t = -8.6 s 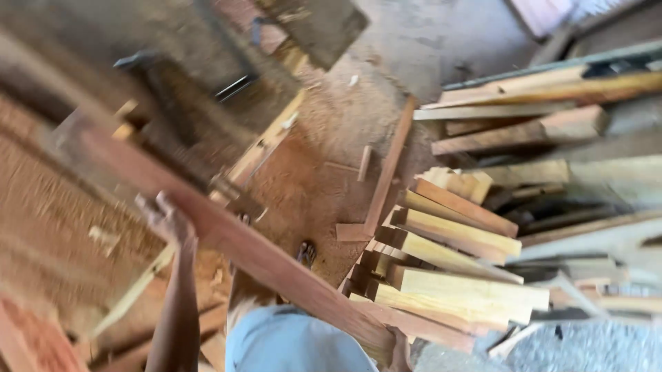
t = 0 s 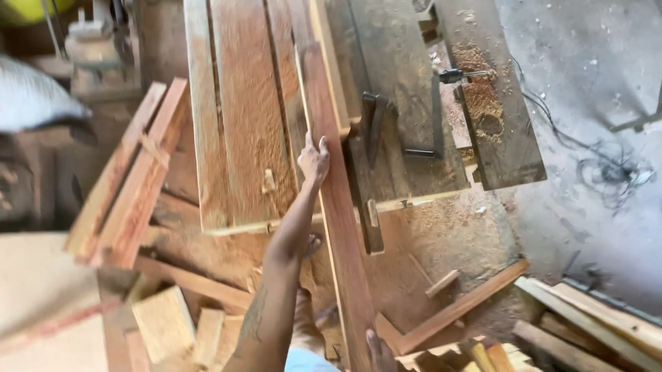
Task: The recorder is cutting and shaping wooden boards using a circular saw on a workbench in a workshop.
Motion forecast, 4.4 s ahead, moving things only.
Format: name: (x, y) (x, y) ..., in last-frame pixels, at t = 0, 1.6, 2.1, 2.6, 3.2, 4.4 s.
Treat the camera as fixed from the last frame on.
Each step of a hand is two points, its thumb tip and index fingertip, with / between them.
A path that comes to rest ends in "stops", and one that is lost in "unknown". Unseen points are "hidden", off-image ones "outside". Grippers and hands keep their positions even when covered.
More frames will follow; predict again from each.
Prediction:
long reddish-brown board with a pale edge: (336, 207) (338, 187) (337, 185) (338, 181) (337, 172) (336, 160)
left hand: (324, 141)/(305, 133) (333, 151)/(312, 142) (332, 149)/(311, 140) (332, 146)/(311, 137) (331, 142)/(311, 133) (330, 136)/(310, 128)

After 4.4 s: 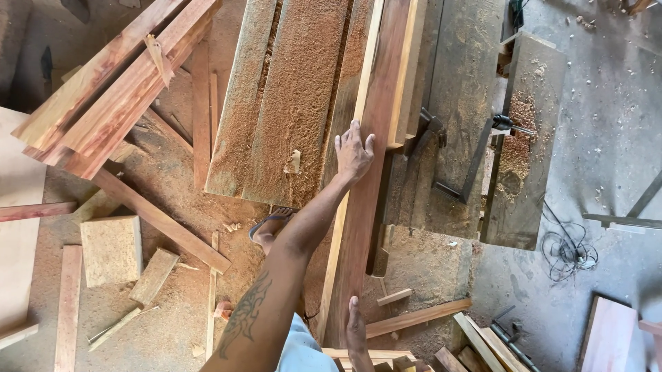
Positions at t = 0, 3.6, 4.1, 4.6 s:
long reddish-brown board with a pale edge: (367, 160) (372, 151) (370, 150) (366, 140)
left hand: (373, 135)/(354, 117) (377, 144)/(358, 128) (366, 166)/(346, 149) (361, 168)/(344, 151)
right hand: (355, 300)/(353, 299) (336, 308)/(349, 287) (343, 298)/(324, 311) (343, 287)/(323, 303)

